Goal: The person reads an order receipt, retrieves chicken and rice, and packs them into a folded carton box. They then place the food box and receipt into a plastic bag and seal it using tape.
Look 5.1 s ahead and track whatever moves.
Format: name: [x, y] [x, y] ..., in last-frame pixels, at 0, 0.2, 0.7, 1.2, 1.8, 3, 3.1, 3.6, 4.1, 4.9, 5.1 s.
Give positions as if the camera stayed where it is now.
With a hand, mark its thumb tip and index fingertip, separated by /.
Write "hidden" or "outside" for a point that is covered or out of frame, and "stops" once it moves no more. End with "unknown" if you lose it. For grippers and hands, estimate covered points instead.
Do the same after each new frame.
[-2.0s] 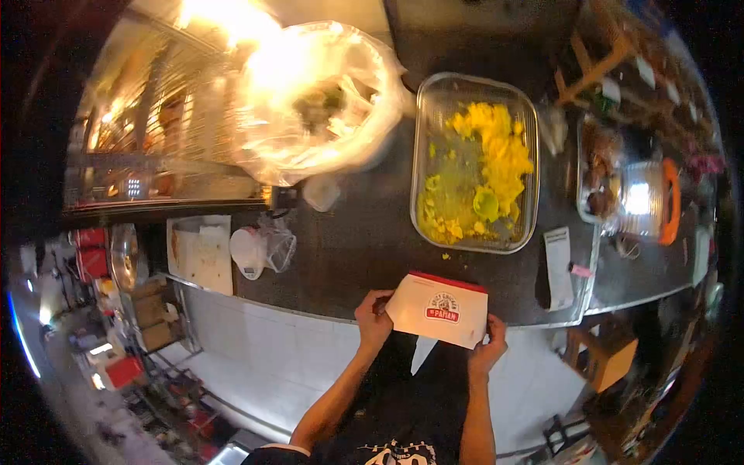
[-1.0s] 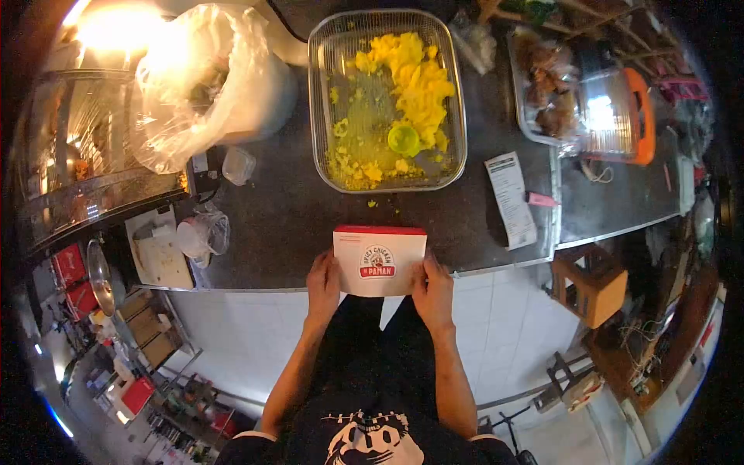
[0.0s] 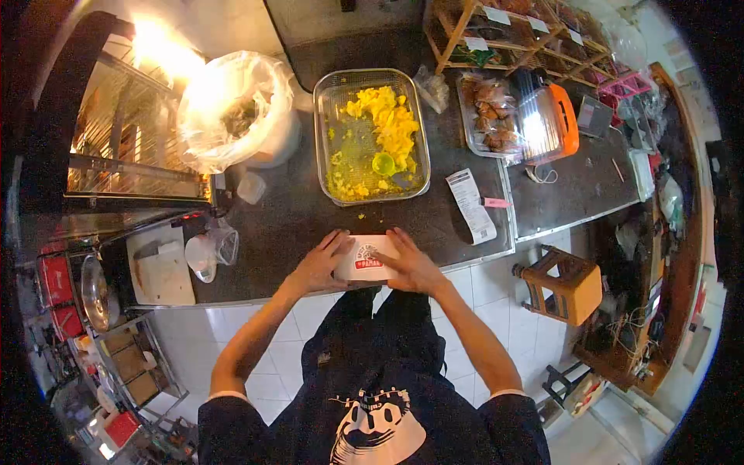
red and white carton food box: [367, 258] [368, 258] [372, 254] [390, 235] [390, 237] [415, 220] [415, 221] [416, 219] [409, 229] [587, 177] [586, 175]
white paper order receipt: [471, 206] [471, 206] [471, 206] [471, 206] [471, 206] [471, 206] [471, 206] [471, 206] [502, 238] [587, 188] [588, 194]
left hand: [346, 285]/[352, 240] [348, 283]/[355, 255] [359, 283]/[365, 265] [395, 258]/[398, 246] [399, 258]/[399, 242] [422, 249]/[423, 227] [422, 249]/[421, 227] [423, 252]/[421, 226] [425, 260]/[403, 224] [601, 196]/[599, 165] [600, 191]/[596, 159]
right hand: [391, 281]/[376, 252] [399, 280]/[390, 262] [414, 277]/[406, 257] [584, 146]/[586, 146] [575, 110]/[571, 114] [439, 245]/[440, 245] [439, 248]/[438, 243] [453, 238]/[465, 237] [527, 244]/[526, 236] [600, 188]/[600, 191] [603, 163]/[604, 151]

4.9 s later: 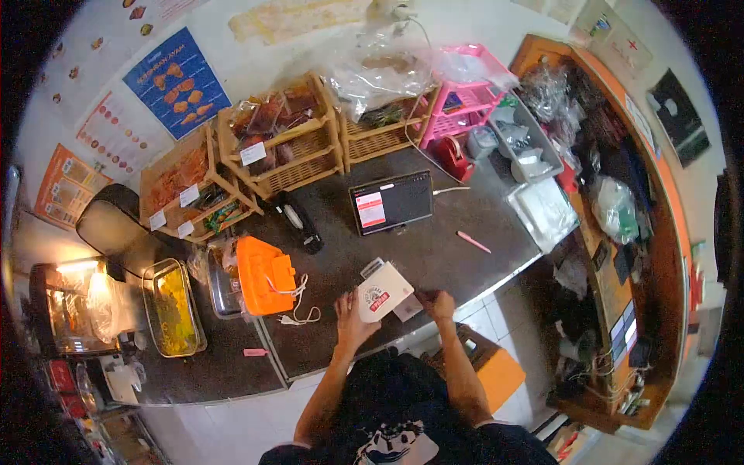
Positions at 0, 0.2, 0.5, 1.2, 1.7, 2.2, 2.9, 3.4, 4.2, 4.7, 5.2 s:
clear plastic bag: [543, 214] [543, 214] [543, 214] [543, 214] [546, 209] [596, 179] [597, 176] [561, 204] [546, 225] [510, 234] [455, 308]
left hand: [378, 325]/[355, 291] [378, 317]/[353, 283] [366, 336]/[331, 312] [455, 304]/[426, 301] [498, 277]/[481, 260] [599, 197]/[588, 167] [591, 171]/[587, 159] [571, 199]/[569, 199] [507, 224]/[505, 223] [477, 249]/[473, 244] [439, 358]/[428, 359]
right hand: [417, 294]/[425, 294] [409, 261]/[411, 243] [385, 246]/[386, 215] [561, 213]/[558, 207] [559, 214]/[558, 211] [609, 174]/[607, 171] [619, 174]/[616, 176] [577, 198]/[577, 191] [572, 195]/[570, 197] [540, 215]/[543, 196] [469, 253]/[450, 234]

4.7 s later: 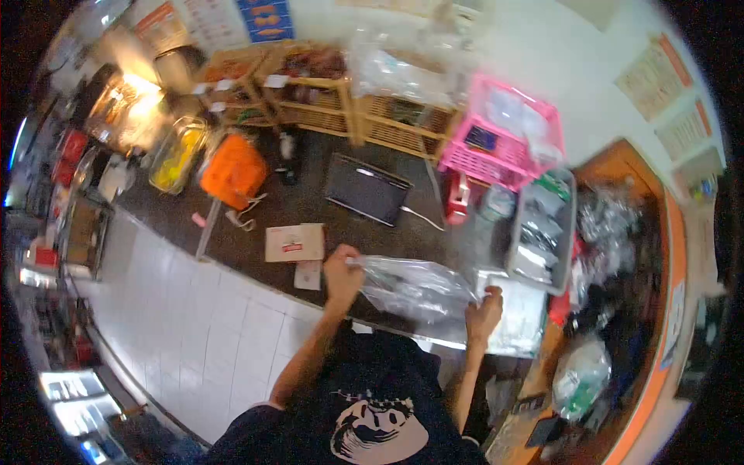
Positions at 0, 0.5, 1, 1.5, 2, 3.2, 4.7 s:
red and white carton food box: [294, 243] [294, 243] [303, 229] [428, 316] [410, 303] [378, 303] [382, 292]
clear plastic bag: [415, 288] [316, 301] [209, 305] [420, 271] [392, 299] [382, 302] [379, 281]
left hand: [363, 268]/[361, 260] [269, 321]/[263, 313] [217, 315]/[217, 317] [373, 264]/[377, 265] [346, 292]/[349, 290] [335, 293]/[342, 288] [332, 263]/[339, 263]
right hand: [470, 303]/[488, 288] [348, 262]/[348, 234] [304, 252]/[307, 202] [440, 344]/[450, 284] [401, 308]/[396, 277] [398, 319]/[401, 315] [375, 285]/[378, 285]

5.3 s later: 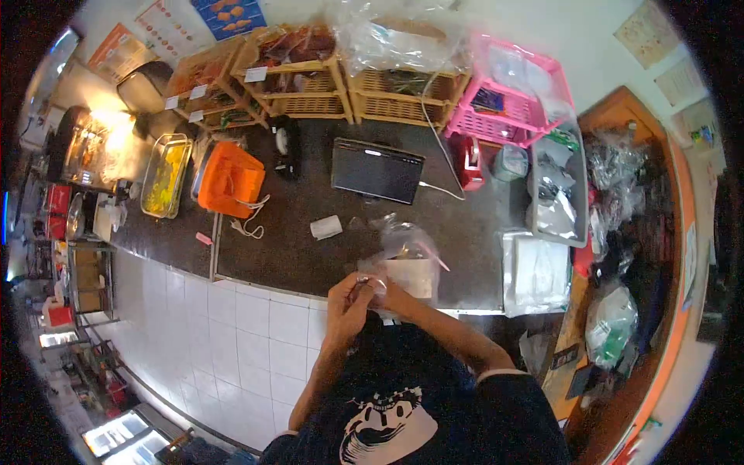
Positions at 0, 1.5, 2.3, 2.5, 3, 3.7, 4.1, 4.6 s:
red and white carton food box: [407, 278] [401, 284] [467, 365] [451, 331] [447, 374] [414, 280] [399, 277] [398, 276]
clear plastic bag: [405, 265] [387, 284] [439, 355] [426, 329] [412, 362] [395, 273] stops
left hand: [368, 282]/[373, 280] [394, 281]/[394, 286] [379, 360]/[397, 377] [419, 337]/[422, 351] [356, 331]/[369, 354] [375, 253]/[381, 264] [391, 270]/[393, 275] [394, 259]/[394, 258]
right hand: [360, 300]/[356, 278] [446, 306]/[436, 292] [471, 292]/[420, 293] [450, 300]/[405, 291] [499, 334]/[469, 298] [424, 308]/[429, 276] [514, 196]/[521, 189] [510, 214]/[514, 211]

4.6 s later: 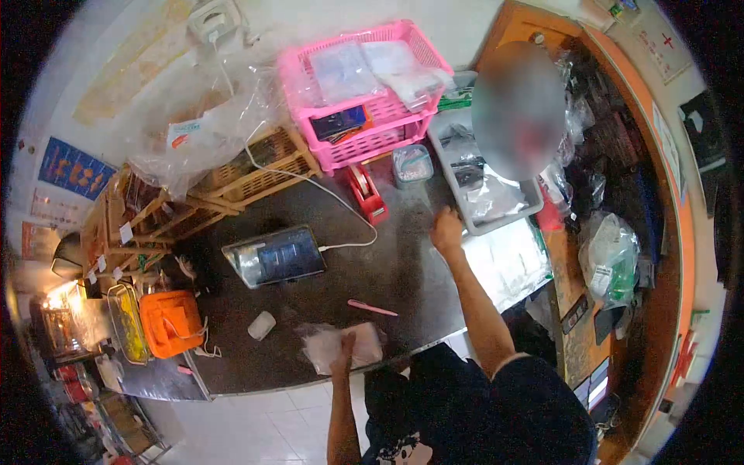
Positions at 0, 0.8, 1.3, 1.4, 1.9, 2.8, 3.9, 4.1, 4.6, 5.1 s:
left hand: [333, 333]/[335, 329] [349, 336]/[352, 335] [337, 363]/[335, 356] [335, 363]/[335, 355] [330, 362]/[336, 352] [332, 361]/[336, 354] [326, 390]/[333, 379] [289, 393]/[291, 384] [316, 297]/[310, 288] [262, 334]/[256, 326]
right hand: [436, 223]/[439, 217] [353, 372]/[350, 364] [343, 364]/[344, 360] [344, 365]/[343, 359] [353, 357]/[353, 352] [350, 351]/[357, 340] [353, 320]/[355, 311] [386, 238]/[394, 231] [389, 210]/[392, 210] [331, 326]/[333, 318]

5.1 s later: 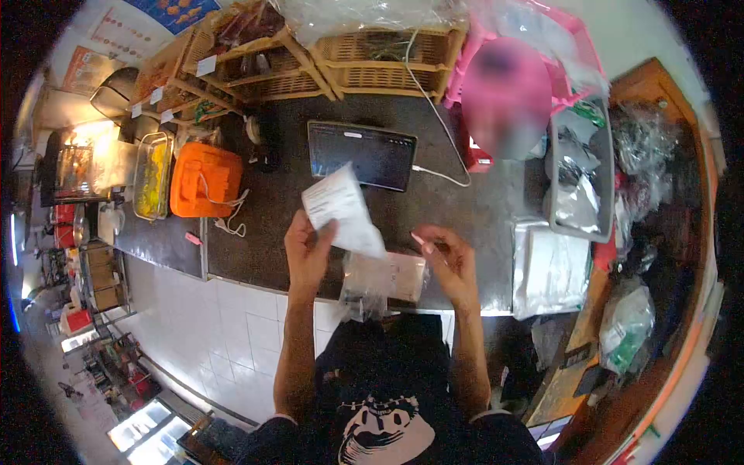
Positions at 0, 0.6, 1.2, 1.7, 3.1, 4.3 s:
white paper order receipt: [343, 213] [405, 286] [406, 277] stops
left hand: [337, 224]/[332, 211] [376, 284]/[372, 262] [424, 333]/[432, 318] [467, 171]/[490, 182] [370, 237]/[367, 235] [332, 243]/[327, 235]
right hand: [424, 245]/[425, 238] [418, 303]/[423, 306] [447, 290]/[451, 290] [478, 142]/[480, 152] [450, 266]/[461, 268] [466, 245]/[476, 244]

